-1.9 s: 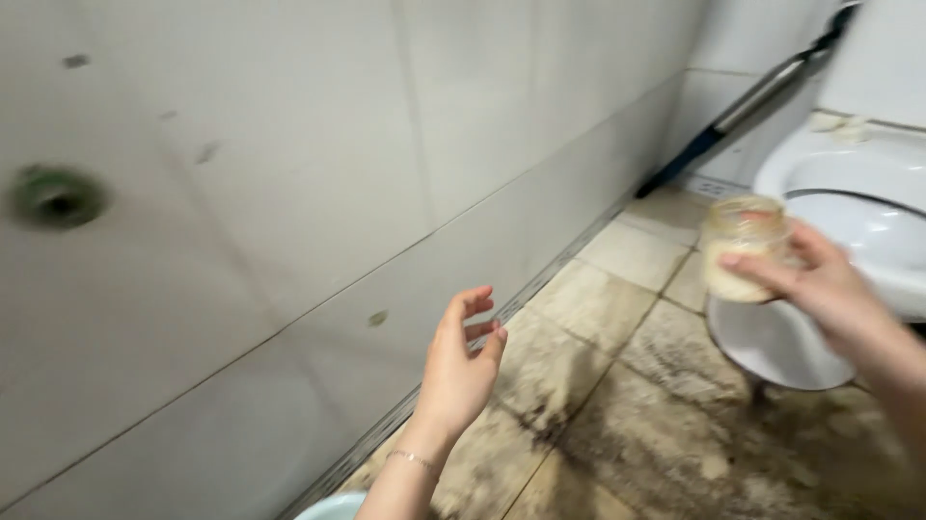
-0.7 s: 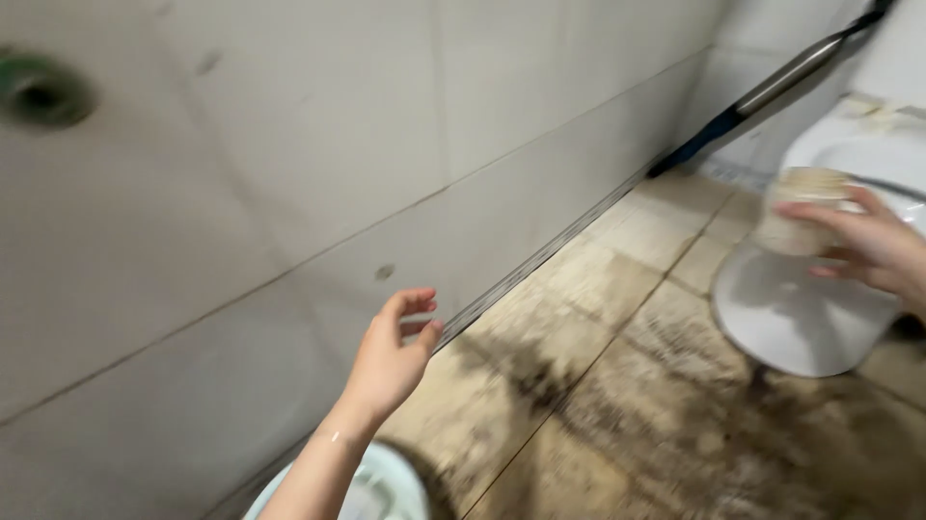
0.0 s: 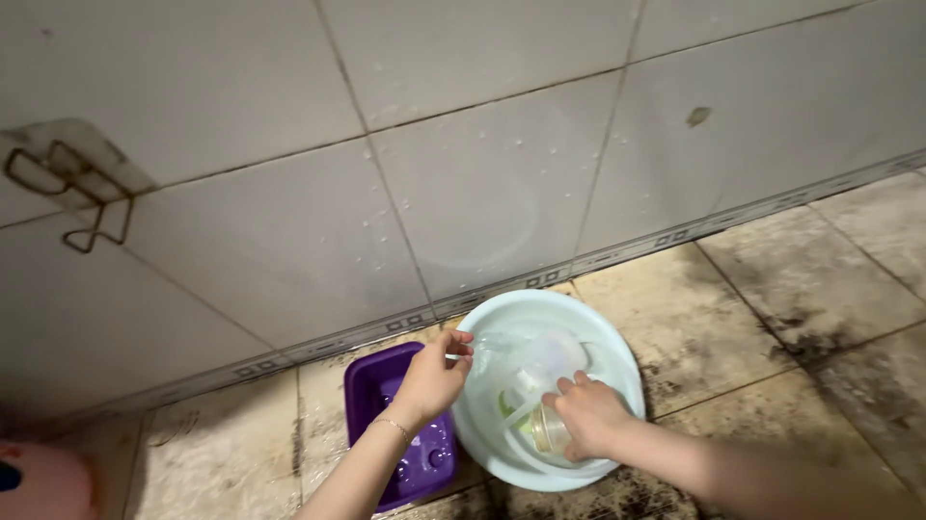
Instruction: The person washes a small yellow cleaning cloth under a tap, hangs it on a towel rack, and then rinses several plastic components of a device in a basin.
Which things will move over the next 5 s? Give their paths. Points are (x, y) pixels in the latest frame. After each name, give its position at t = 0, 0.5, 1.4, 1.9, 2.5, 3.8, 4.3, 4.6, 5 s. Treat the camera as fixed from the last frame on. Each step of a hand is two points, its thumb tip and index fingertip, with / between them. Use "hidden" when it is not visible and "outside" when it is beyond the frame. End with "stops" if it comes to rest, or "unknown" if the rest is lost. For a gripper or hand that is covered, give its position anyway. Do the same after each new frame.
yellowish clear baby bottle: (554, 430) (553, 418) (758, 353) outside outside (555, 405) stops
white bottle collar ring: hidden hidden hidden hidden hidden hidden (569, 350) (551, 348) (517, 353)
clear silicone bottle nipple: hidden hidden hidden hidden hidden hidden (574, 352) (553, 350) (549, 363)
left hand: (467, 357)/(472, 342) (480, 362)/(484, 350) (561, 335)/(572, 322) (792, 319)/(802, 320) (781, 255)/(794, 255) (532, 404)/(547, 407) (561, 338)/(570, 337) (544, 352)/(544, 340) (517, 349)/(519, 335)
right hand: (572, 458)/(550, 403) (549, 438)/(549, 392) (724, 390)/(743, 324) outside outside (580, 414)/(584, 372) (568, 396)/(550, 303) (547, 367)/(538, 348) (562, 376)/(549, 357)

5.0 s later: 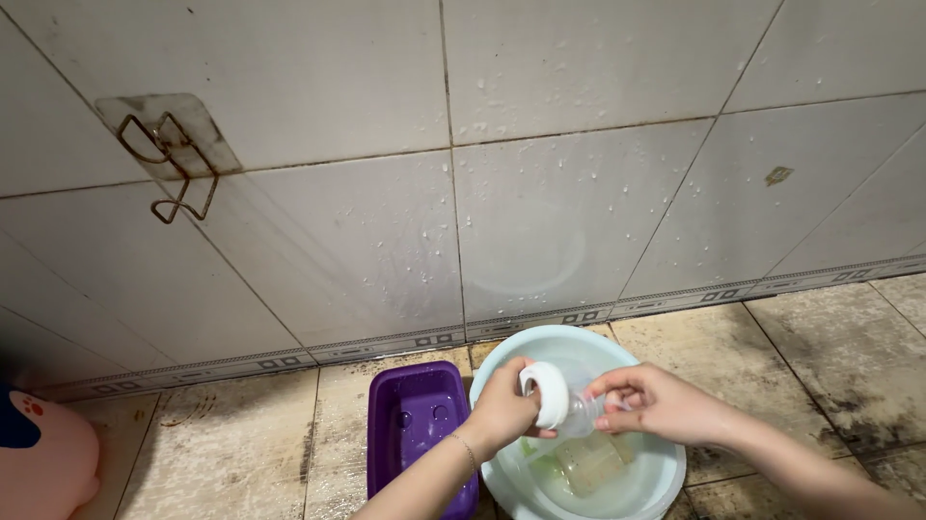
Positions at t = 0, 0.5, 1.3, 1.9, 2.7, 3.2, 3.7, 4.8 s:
white bottle collar ring: (544, 394) hidden hidden hidden (517, 452) stops
clear silicone bottle nipple: (579, 412) (560, 382) (569, 376) (569, 392) (558, 379) (548, 344) (564, 369) (576, 199)
thin straw with white weight: hidden hidden (599, 380) hidden hidden hidden hidden (874, 128)
left hand: (545, 391)/(548, 375) (585, 390)/(557, 352) (574, 396)/(586, 360) (577, 397)/(575, 359) (564, 381)/(566, 376) (557, 354)/(557, 328) (557, 381)/(558, 363) (573, 192)/(558, 160)
right hand: (593, 429)/(579, 405) (588, 379)/(570, 377) (589, 388)/(584, 377) (585, 407)/(589, 400) (570, 388)/(564, 385) (558, 344)/(572, 347) (573, 378)/(577, 377) outside

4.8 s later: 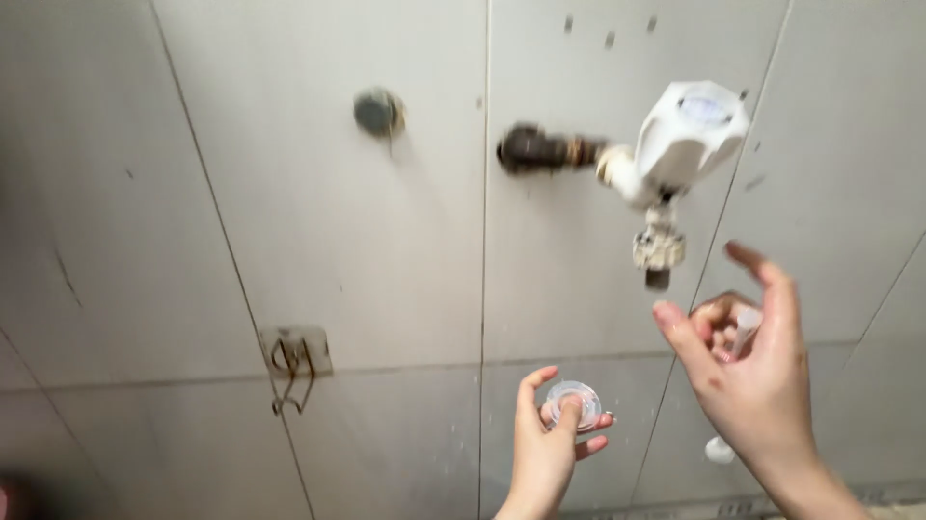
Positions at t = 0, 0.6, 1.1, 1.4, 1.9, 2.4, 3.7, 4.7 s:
clear silicone bottle nipple: (573, 406) (634, 345) (620, 463) outside outside outside outside hidden
thin straw with white weight: (731, 397) (705, 452) (689, 485) outside (636, 514) outside outside outside
white tap knob: (694, 127) (661, 147) (704, 103) hidden hidden hidden hidden hidden
left hand: (570, 401)/(558, 373) (616, 336)/(638, 332) (607, 445)/(621, 444) outside outside outside outside outside
right hand: (665, 309)/(724, 251) (624, 168)/(636, 150) (637, 399)/(632, 378) (614, 454)/(592, 479) (613, 499)/(609, 496) (615, 482)/(606, 480) (605, 489)/(599, 489) outside

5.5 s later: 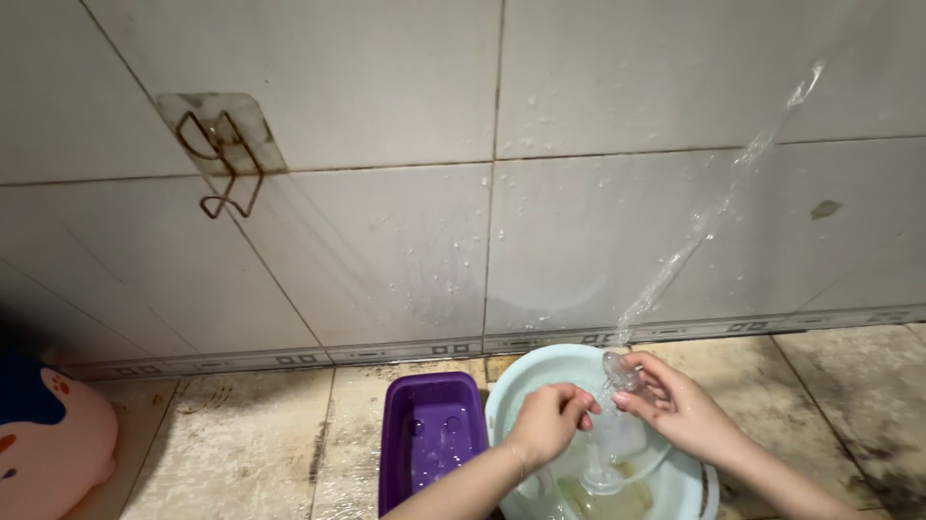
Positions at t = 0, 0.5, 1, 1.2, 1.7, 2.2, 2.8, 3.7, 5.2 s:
small clear nozzle cap: (619, 371) (635, 408) (628, 373) (608, 362) (624, 360) (769, 346) (623, 340) (663, 331) (700, 356)
small clear nozzle insert: hidden hidden (613, 364) (573, 346) (582, 355) (617, 372) (590, 372) (614, 360) hidden
left hand: (588, 395)/(598, 412) (647, 410)/(636, 393) (610, 335)/(604, 391) (553, 314)/(580, 363) (564, 328)/(587, 366) (604, 344)/(628, 379) (574, 347)/(598, 379) (598, 351)/(624, 360) (638, 342)/(639, 353)
right hand: (615, 400)/(616, 371) (645, 423)/(630, 409) (642, 349)/(628, 392) (618, 334)/(590, 357) (629, 339)/(609, 343) (726, 352)/(740, 350) (633, 340)/(605, 325) (673, 321)/(651, 299) (705, 345)/(693, 355)

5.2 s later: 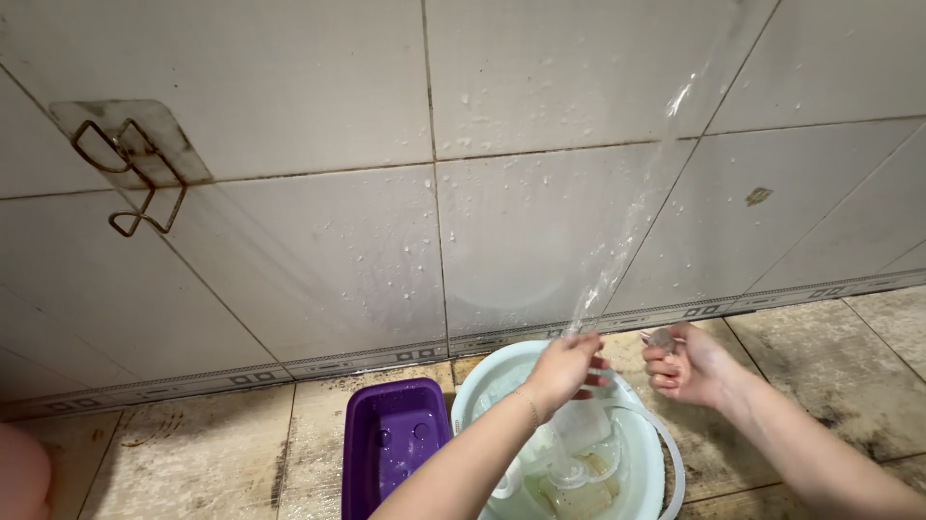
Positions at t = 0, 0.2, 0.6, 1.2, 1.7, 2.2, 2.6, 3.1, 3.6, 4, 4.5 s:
small clear nozzle cap: (660, 342) (636, 358) (564, 375) hidden hidden hidden hidden hidden hidden hidden hidden
translucent pump body with handle: (582, 425) (582, 425) (575, 429) (568, 397) (569, 391) (571, 366) (498, 371) (525, 379) (518, 372) (542, 391) (552, 410)
translucent flexible hose: (674, 459) (674, 459) (674, 459) (704, 472) (704, 481) (683, 492) (699, 470) (651, 477) (634, 483) (638, 458) (642, 427)
round translucent pump lid: hidden hidden hidden (595, 394) (597, 384) (596, 351) (513, 353) (540, 361) (536, 354) (550, 363) (561, 377)
left hand: (600, 334)/(602, 344) (558, 424)/(539, 423) (545, 468)/(540, 461) (549, 391)/(495, 404) (535, 368)/(488, 398) (533, 348)/(506, 386) (463, 365)/(438, 413) (492, 368)/(464, 411) (489, 359)/(454, 401) (522, 377)/(466, 407) (537, 395)/(495, 440)
right hand: (664, 332)/(653, 342) (630, 349)/(625, 359) (555, 385)/(558, 381) (600, 402)/(587, 394) (615, 385)/(594, 367) (610, 346)/(604, 334) (685, 324)/(673, 312) (557, 337)/(550, 331) (556, 404)/(552, 355) (541, 345)/(550, 354) (556, 358)/(545, 381)

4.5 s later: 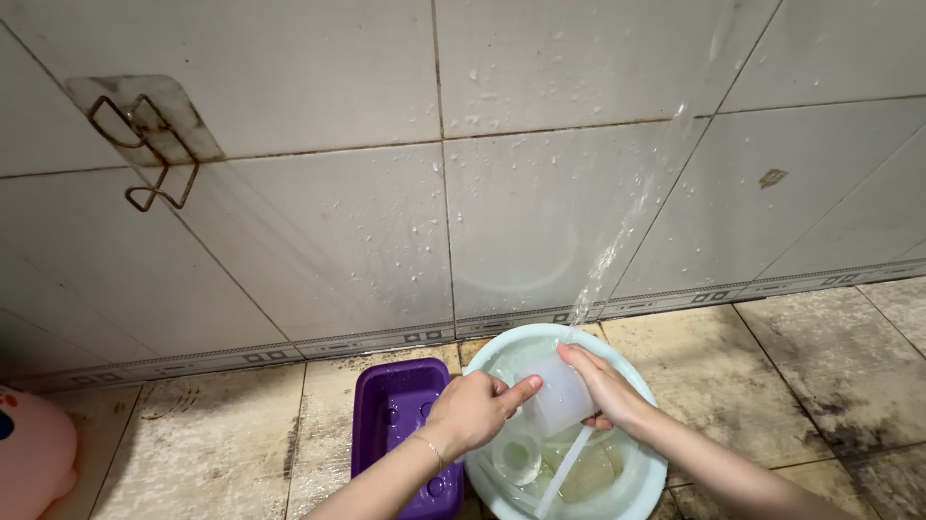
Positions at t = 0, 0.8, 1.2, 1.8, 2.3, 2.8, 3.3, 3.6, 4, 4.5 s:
translucent pump body with handle: (554, 393) (552, 414) (535, 421) (521, 420) (515, 402) (522, 407) (515, 418) (538, 442) (532, 438) (558, 357)
round translucent pump lid: (564, 363) (563, 382) (553, 389) (547, 397) (539, 371) (548, 376) (577, 337) (556, 349) (567, 338) hidden
left hand: (540, 379)/(498, 422) (576, 440)/(561, 425) (548, 412)/(543, 438) (528, 395)/(542, 424) (499, 361)/(560, 406) (501, 367)/(557, 435) (504, 375)/(545, 455) (549, 440)/(549, 475) (534, 474)/(550, 435) (562, 417)/(555, 320)
right hand: (559, 344)/(548, 366) (563, 373)/(543, 375) (552, 329)/(536, 352) (517, 350)/(488, 383) (556, 378)/(507, 338) (566, 385)/(524, 355) (560, 326)/(537, 308) (563, 294)/(526, 326) (564, 298)/(535, 310) (586, 337)/(586, 343)

